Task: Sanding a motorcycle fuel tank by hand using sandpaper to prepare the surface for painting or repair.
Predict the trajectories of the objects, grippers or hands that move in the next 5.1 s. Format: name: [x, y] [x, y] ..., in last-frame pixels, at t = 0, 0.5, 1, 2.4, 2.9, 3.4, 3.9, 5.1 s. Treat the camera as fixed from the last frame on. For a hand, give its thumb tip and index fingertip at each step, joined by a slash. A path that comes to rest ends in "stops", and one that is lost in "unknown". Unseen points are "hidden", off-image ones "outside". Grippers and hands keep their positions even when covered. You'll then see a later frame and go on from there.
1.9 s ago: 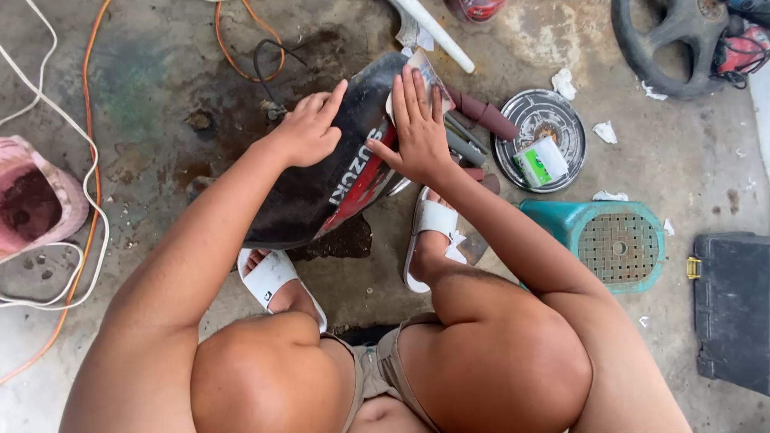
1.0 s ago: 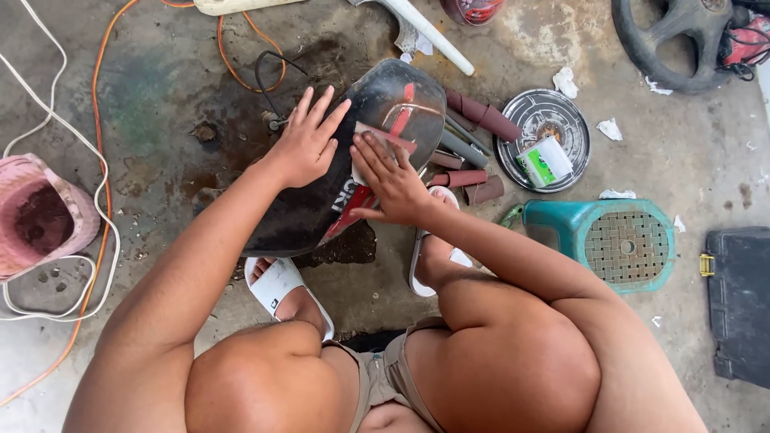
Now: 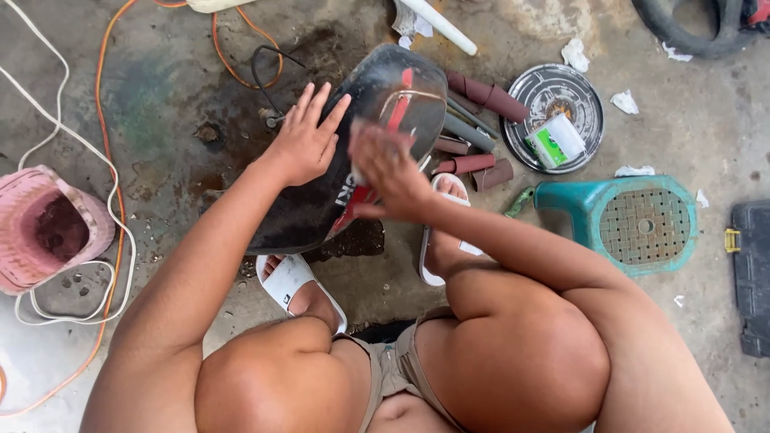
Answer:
sheet of sandpaper: [378, 144] [380, 136] [391, 109] [391, 118] [365, 171] [386, 116] [392, 111] [389, 102]
right hand: [351, 215]/[348, 148] [352, 207]/[352, 136] [350, 188]/[363, 110] [355, 187]/[367, 118] [355, 230]/[338, 177] [361, 179]/[360, 119] [349, 185]/[360, 114] [352, 179]/[359, 106]

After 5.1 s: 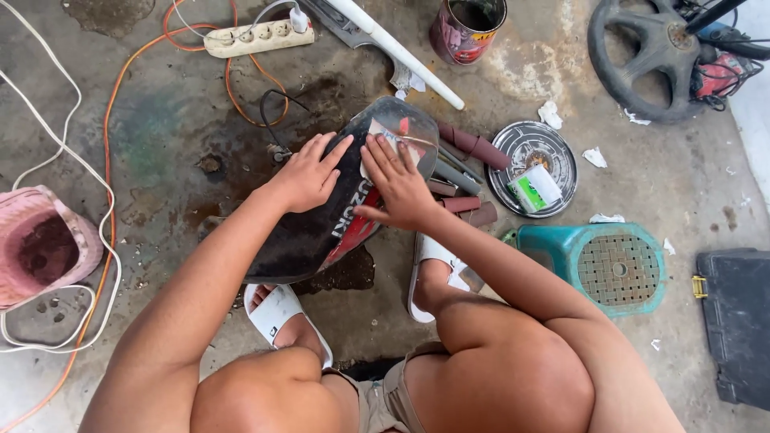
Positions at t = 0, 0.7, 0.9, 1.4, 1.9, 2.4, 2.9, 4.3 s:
sheet of sandpaper: [387, 147] [388, 150] [426, 119] [401, 135] [409, 126] [406, 138] [406, 134] [386, 147]
right hand: [349, 214]/[361, 149] [350, 217]/[361, 150] [371, 166]/[401, 111] [350, 204]/[371, 136] [364, 185]/[381, 124] [357, 206]/[374, 140] [361, 205]/[373, 136] [363, 217]/[362, 148]

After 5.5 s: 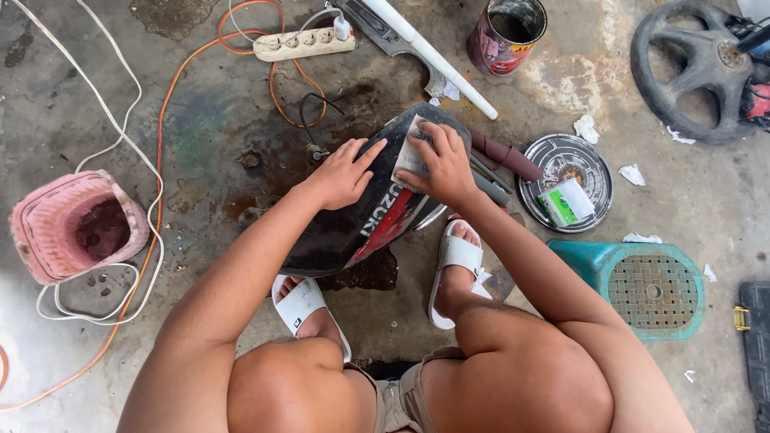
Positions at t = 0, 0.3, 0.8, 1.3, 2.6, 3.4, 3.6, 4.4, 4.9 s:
sheet of sandpaper: [419, 147] [431, 137] [417, 147] [455, 136] [459, 139] [463, 133] [459, 131] [466, 138] [467, 137]
right hand: [395, 172]/[409, 138] [403, 165]/[410, 123] [388, 179]/[392, 134] [438, 134]/[452, 119] [439, 143]/[451, 119] [446, 135]/[463, 114] [443, 128]/[453, 108] [462, 126]/[469, 121] [467, 133]/[468, 126]

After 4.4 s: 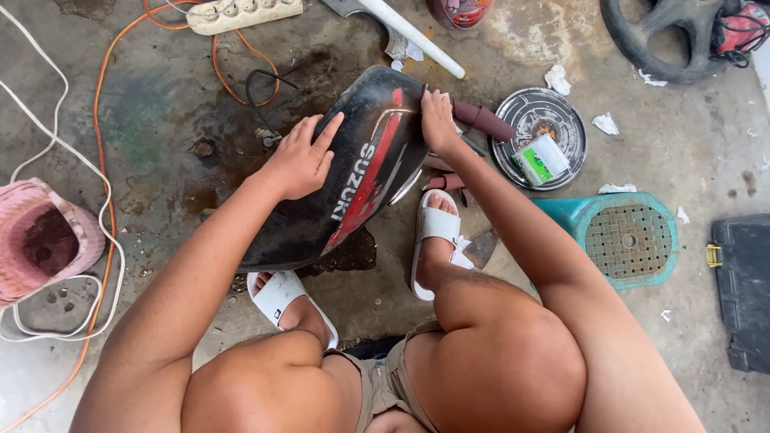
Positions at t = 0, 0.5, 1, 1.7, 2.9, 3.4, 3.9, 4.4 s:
sheet of sandpaper: [431, 103] [433, 101] [434, 103] [422, 104] [421, 102] [454, 107] [433, 102] [428, 108]
right hand: [425, 91]/[433, 84] [432, 97]/[433, 89] [431, 108]/[433, 92] [402, 107]/[416, 84] [398, 107]/[411, 84] [468, 80]/[455, 103] [416, 91]/[419, 83] [407, 110]/[424, 88]

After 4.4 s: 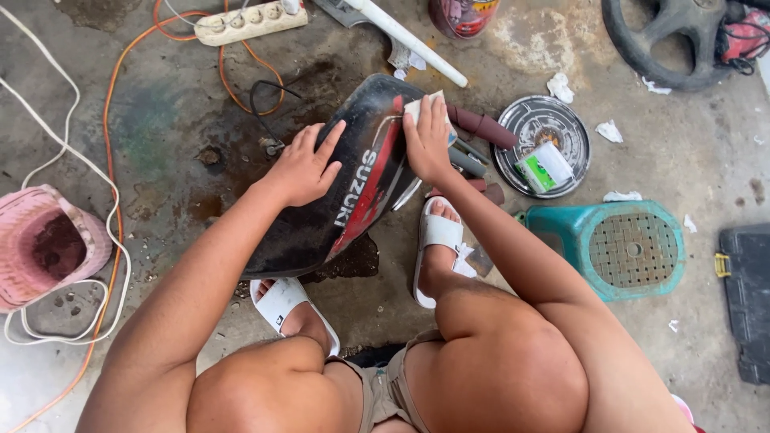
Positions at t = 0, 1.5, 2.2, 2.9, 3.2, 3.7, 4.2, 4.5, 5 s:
sheet of sandpaper: [428, 115] [433, 113] [416, 105] [425, 110] [432, 105] [420, 112] [417, 103] [423, 102] [417, 118]
black Suzuki fuel tank: [343, 180] [338, 181] [337, 181] [337, 184] [337, 183] [338, 184] [335, 185] [333, 186] [330, 189]
left hand: [339, 164]/[342, 123] [354, 187]/[340, 123] [351, 179]/[339, 123] [352, 185]/[341, 126] [351, 184]/[341, 127] [348, 175]/[340, 128] [339, 169]/[340, 128] [316, 137]/[308, 104] [305, 119]/[307, 139]
right hand: [408, 117]/[425, 96] [415, 128]/[415, 107] [394, 118]/[405, 89] [402, 116]/[410, 96] [416, 97]/[410, 85] [383, 122]/[399, 95] [374, 131]/[393, 90] [381, 121]/[402, 89] [374, 155]/[397, 108]

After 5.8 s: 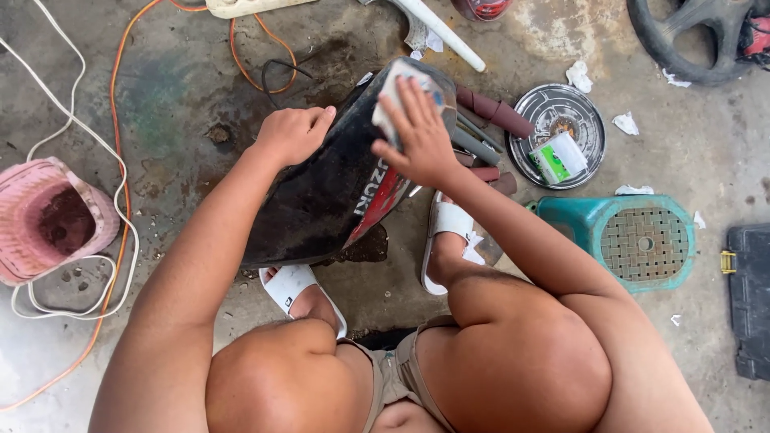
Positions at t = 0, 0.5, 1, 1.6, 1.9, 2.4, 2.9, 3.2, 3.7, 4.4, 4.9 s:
sheet of sandpaper: [404, 99] [404, 111] [401, 115] [395, 119] [418, 94] [398, 125] [407, 105] [406, 112] [385, 141] [380, 143] [383, 135]
left hand: [330, 106]/[326, 119] [354, 127]/[326, 120] [331, 99]/[324, 117] [336, 110]/[326, 120] stops
right hand: [367, 149]/[378, 95] [357, 178]/[375, 109] [371, 180]/[374, 115] [360, 189]/[363, 122] [365, 163]/[384, 95] [363, 195]/[368, 128] [366, 170]/[379, 104] [374, 174]/[379, 114] [357, 214]/[356, 145] [350, 211]/[354, 143] [363, 202]/[355, 141]

